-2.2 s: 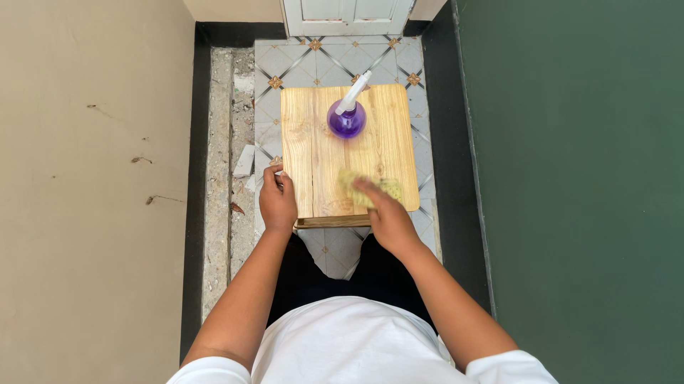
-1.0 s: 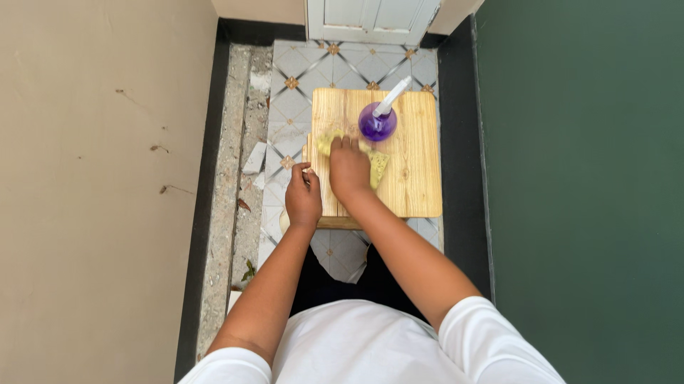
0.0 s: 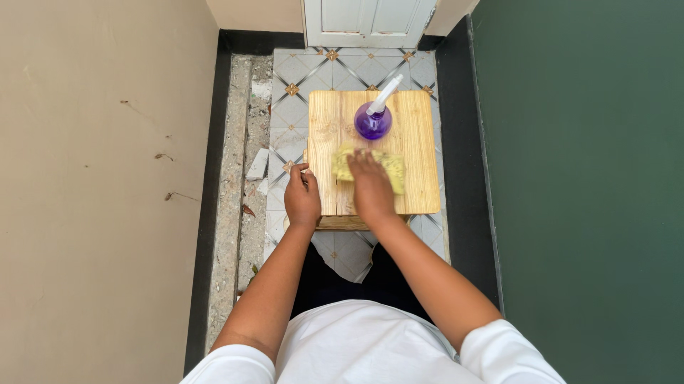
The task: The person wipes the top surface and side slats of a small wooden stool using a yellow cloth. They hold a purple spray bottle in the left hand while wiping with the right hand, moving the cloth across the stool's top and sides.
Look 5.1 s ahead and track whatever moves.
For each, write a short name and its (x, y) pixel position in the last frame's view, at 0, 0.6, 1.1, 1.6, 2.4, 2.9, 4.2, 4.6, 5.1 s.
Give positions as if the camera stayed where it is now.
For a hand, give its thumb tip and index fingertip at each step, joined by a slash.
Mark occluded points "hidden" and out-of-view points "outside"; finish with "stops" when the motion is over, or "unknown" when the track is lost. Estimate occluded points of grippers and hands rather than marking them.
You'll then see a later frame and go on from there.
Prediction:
yellow cloth: (369, 171) (384, 229) (455, 238) (404, 225) (379, 245) (404, 233) (433, 166) (419, 143) (419, 123)
left hand: (310, 172)/(308, 167) (313, 170)/(310, 165) (313, 168)/(310, 166) (314, 174)/(311, 170) (311, 174)/(309, 170) (314, 174)/(311, 168) (332, 150)/(320, 143) (327, 147)/(314, 140) (320, 149)/(308, 140)
right hand: (373, 183)/(350, 155) (394, 244)/(387, 222) (465, 243)/(469, 235) (408, 221)/(428, 219) (395, 239)/(397, 227) (414, 231)/(409, 226) (439, 161)/(430, 164) (419, 143)/(416, 148) (419, 124)/(411, 133)

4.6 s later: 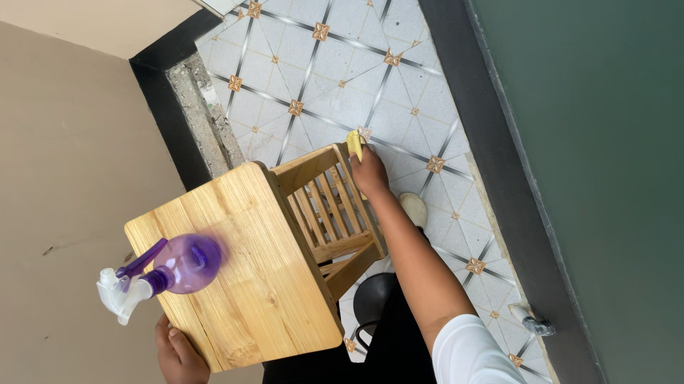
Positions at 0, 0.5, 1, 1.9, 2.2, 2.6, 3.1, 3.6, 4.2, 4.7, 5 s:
yellow cloth: (355, 147) (314, 159) (324, 160) (352, 167) (327, 152) (298, 180) (349, 148) (310, 191) (343, 153) (316, 184) (372, 151)
right hand: (352, 153)/(357, 153) (310, 168)/(311, 179) (328, 166)/(331, 165) (354, 160)/(352, 160) (326, 164)/(329, 159) (305, 201)/(302, 187) (349, 161)/(355, 152) (313, 208)/(309, 196) (344, 161)/(345, 158) (323, 194)/(323, 193) (371, 161)/(369, 156)

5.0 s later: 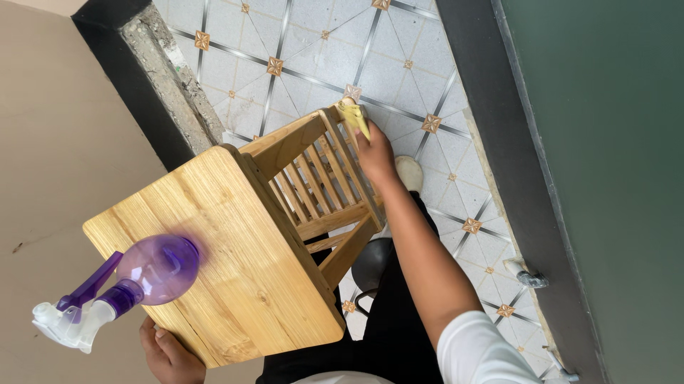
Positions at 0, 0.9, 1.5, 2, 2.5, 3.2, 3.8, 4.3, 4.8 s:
yellow cloth: (354, 117) (370, 209) (371, 210) (372, 210) (363, 234) (373, 214) (360, 259) (316, 125) (313, 199)
left hand: (159, 331)/(153, 308) (164, 332)/(160, 310) (213, 341)/(180, 331) (318, 269)/(309, 246) (302, 269)/(309, 243) (305, 265)/(311, 245) (306, 265)/(314, 245) (308, 268)/(317, 251) (310, 268)/(318, 251)
right hand: (354, 129)/(352, 124) (372, 218)/(373, 211) (371, 220)/(373, 208) (374, 219)/(375, 209) (362, 244)/(367, 249) (372, 222)/(377, 213) (362, 262)/(357, 260) (315, 137)/(320, 140) (331, 209)/(322, 190)

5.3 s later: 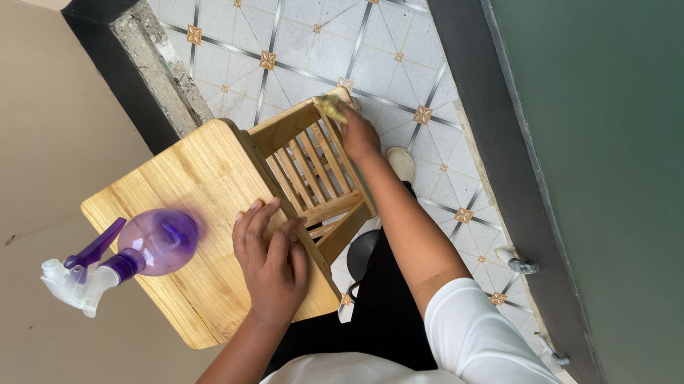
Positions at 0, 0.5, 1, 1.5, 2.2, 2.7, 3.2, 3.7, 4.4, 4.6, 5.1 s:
yellow cloth: (330, 109) (364, 189) (362, 215) (254, 247) (305, 317) (282, 219) (287, 313) (311, 254) (311, 247) (312, 241) (298, 251)
purple spray bottle: (139, 253) (139, 253) (139, 253) (139, 253) (139, 253) (139, 253) (139, 253) (139, 253) (156, 250) (154, 298) (198, 327)
left hand: (290, 243)/(299, 224) (291, 237)/(295, 222) (280, 264)/(280, 252) (212, 302)/(194, 286) (208, 293)/(191, 281) (212, 295)/(185, 283) (211, 298)/(189, 284) (208, 300)/(182, 286) (161, 243)/(130, 215) (144, 294)/(140, 264) (194, 315)/(204, 298)
right hand: (343, 123)/(338, 102) (368, 199)/(366, 186) (365, 226)/(362, 200) (258, 273)/(234, 255) (294, 312)/(299, 297) (266, 236)/(249, 206) (301, 332)/(259, 318) (305, 270)/(285, 242) (303, 265)/(277, 243) (299, 261)/(286, 235) (284, 269)/(295, 242)

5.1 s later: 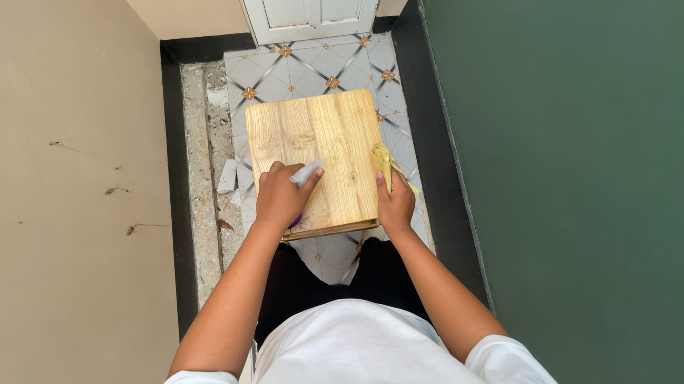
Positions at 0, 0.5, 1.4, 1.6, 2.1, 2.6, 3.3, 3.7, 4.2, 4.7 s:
yellow cloth: (389, 165) (390, 167) (390, 167) (387, 141) (355, 196) (405, 186) (369, 210) (388, 194) (354, 138) (373, 219)
purple spray bottle: (296, 197) (291, 193) (285, 160) (287, 163) (288, 164) (291, 163) (290, 168) (277, 176) (278, 185) (284, 182)
left hand: (322, 173)/(311, 178) (313, 169)/(307, 166) (304, 169)/(274, 144) (304, 168)/(278, 147) (305, 168)/(279, 147) (307, 167)/(281, 148) (308, 172)/(281, 152) (296, 180)/(266, 161) (295, 191)/(268, 171) (302, 191)/(276, 169)
right hand: (379, 172)/(381, 166) (378, 173)/(383, 164) (378, 173)/(385, 163) (379, 152)/(387, 139) (362, 222)/(336, 205) (400, 178)/(403, 172) (373, 240)/(347, 221) (385, 200)/(382, 185) (341, 157)/(334, 128) (378, 244)/(345, 228)

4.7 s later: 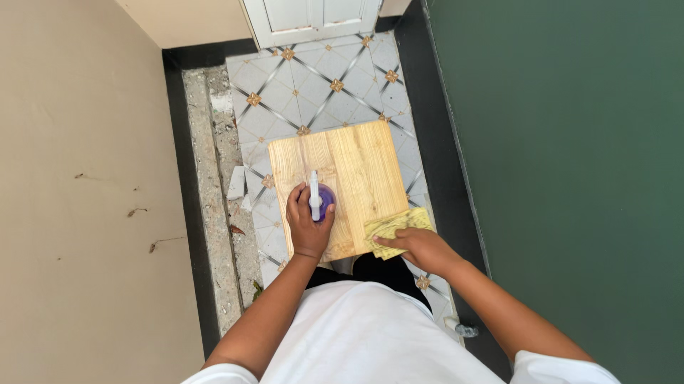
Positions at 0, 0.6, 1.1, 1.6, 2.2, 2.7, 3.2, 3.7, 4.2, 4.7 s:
yellow cloth: (398, 231) (396, 159) (400, 217) (410, 199) (367, 160) (409, 196) (382, 140) (407, 209) (397, 148) (400, 219)
right hand: (403, 254)/(373, 240) (393, 171)/(395, 153) (407, 241)/(379, 230) (413, 207)/(406, 202) (366, 184)/(350, 163) (420, 205)/(407, 197) (371, 156)/(364, 137) (416, 232)/(389, 222) (397, 162)/(391, 141) (410, 243)/(380, 229)

